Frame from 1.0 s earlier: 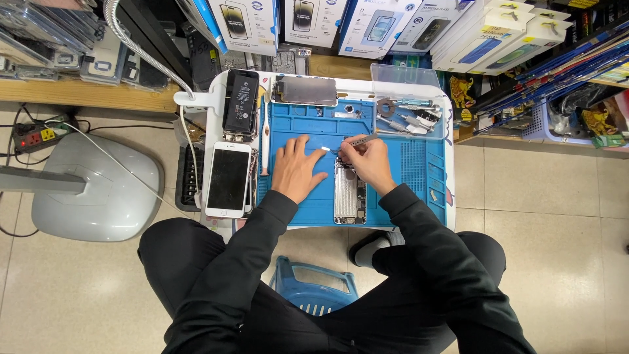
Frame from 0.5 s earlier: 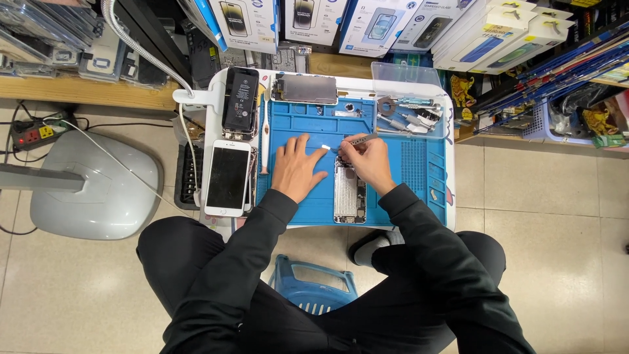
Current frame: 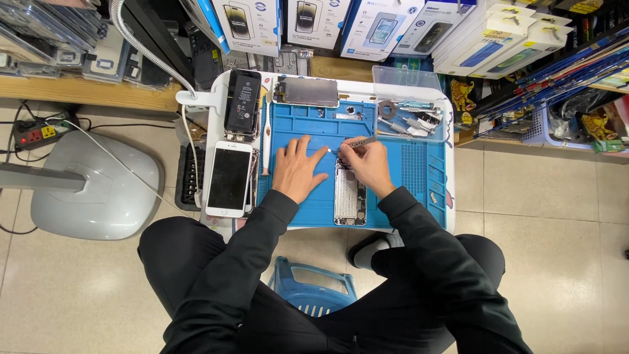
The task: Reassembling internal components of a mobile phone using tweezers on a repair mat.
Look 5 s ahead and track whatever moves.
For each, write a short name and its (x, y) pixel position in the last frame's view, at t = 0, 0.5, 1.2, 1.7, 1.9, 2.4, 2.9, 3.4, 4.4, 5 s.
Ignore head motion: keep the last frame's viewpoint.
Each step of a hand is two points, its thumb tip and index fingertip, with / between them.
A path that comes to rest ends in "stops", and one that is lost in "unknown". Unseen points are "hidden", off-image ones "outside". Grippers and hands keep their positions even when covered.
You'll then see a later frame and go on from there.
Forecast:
metal tweezers: (356, 145) (356, 145) (355, 145) (355, 145) (353, 145) (347, 153) (348, 150) (348, 149) (349, 150) (389, 156)
right hand: (342, 145)/(341, 143) (342, 147)/(343, 145) (344, 147)/(342, 144) (345, 147)/(343, 144) (343, 147)/(340, 143) (337, 153)/(335, 148) (339, 150)/(337, 147) (337, 150)/(334, 147) (340, 150)/(336, 147) (375, 155)/(370, 151)

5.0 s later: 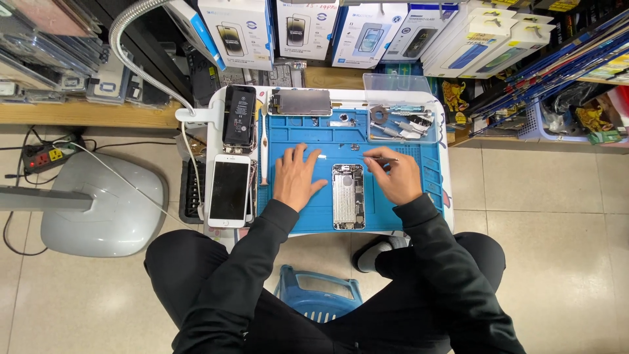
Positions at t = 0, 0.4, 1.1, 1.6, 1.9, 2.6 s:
metal tweezers: (381, 159) (395, 177) (389, 176) stops
left hand: (325, 182)/(316, 153) (344, 198)/(342, 178) (351, 216)/(349, 194) stops
right hand: (369, 159)/(365, 155) (389, 180)/(387, 175) (382, 207)/(382, 181) (384, 192)/(384, 184) (388, 183)/(385, 176) (379, 170)/(390, 172)

